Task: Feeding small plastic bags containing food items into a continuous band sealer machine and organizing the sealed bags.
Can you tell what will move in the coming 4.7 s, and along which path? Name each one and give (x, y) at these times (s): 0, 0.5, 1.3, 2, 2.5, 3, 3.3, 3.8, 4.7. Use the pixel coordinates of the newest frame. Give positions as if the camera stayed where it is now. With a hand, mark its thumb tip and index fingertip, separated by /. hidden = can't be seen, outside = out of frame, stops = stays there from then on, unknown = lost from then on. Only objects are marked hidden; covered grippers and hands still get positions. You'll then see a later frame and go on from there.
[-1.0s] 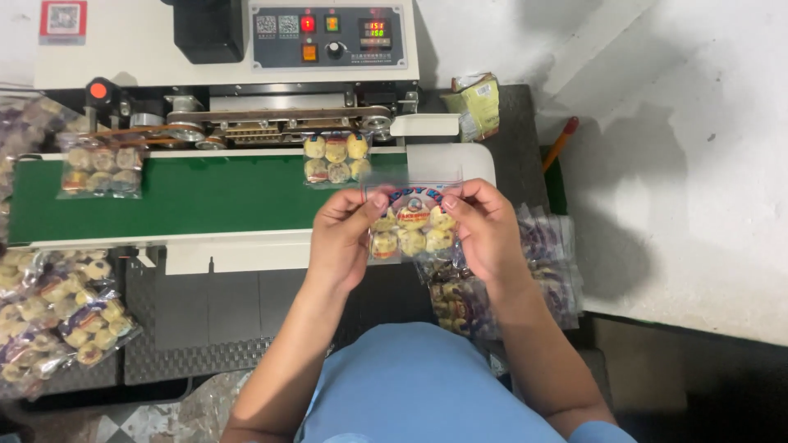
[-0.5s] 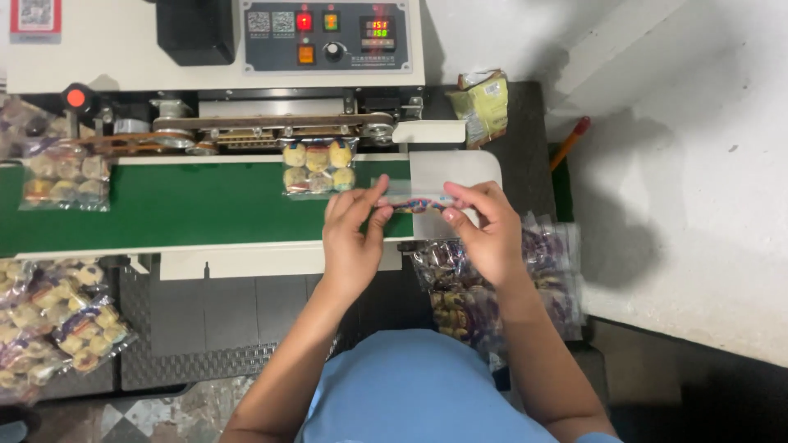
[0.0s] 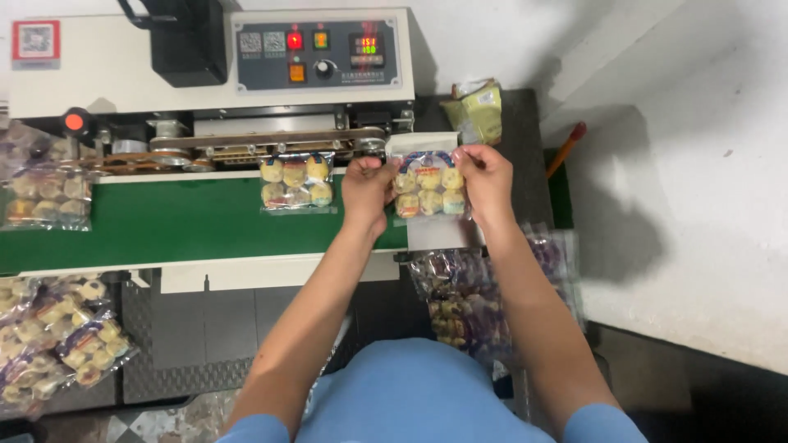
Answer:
clear plastic bag of round yellow pastries: (428, 185) (382, 187) (296, 190) stops
clear plastic bag of round yellow pastries: hidden hidden (483, 352) (434, 361) (444, 342) (428, 245) (424, 199) (387, 177) (341, 202)
left hand: (394, 163)/(378, 165) (338, 224)/(341, 220) (333, 250)/(344, 251) (414, 279)/(410, 281) (391, 271)/(396, 256) (391, 233)/(382, 234) (398, 173)/(382, 177) (339, 225)/(344, 222) (364, 286)/(371, 284)
right hand: (456, 152)/(459, 149) (424, 142)/(430, 147) (476, 338)/(484, 338) (465, 276)/(469, 273) (464, 254)/(458, 247) (451, 222)/(450, 220) (461, 164)/(458, 168) (434, 139)/(445, 150) (460, 296)/(468, 299)

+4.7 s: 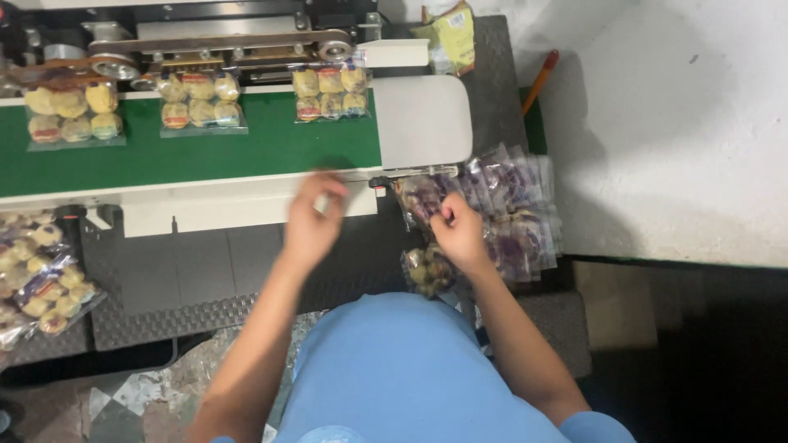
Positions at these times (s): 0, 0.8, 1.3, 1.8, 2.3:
clear plastic bag of round brownish pastries: (431, 201) (382, 166) (392, 113) (387, 69) (351, 76)
left hand: (338, 196)/(345, 191) (350, 153)/(333, 151) (365, 113)/(358, 108) (345, 87)/(326, 81) (302, 136)/(307, 135)
right hand: (437, 214)/(445, 215) (416, 138)/(427, 133) (422, 116)/(423, 110) (414, 41)/(416, 44) (413, 115)/(426, 117)

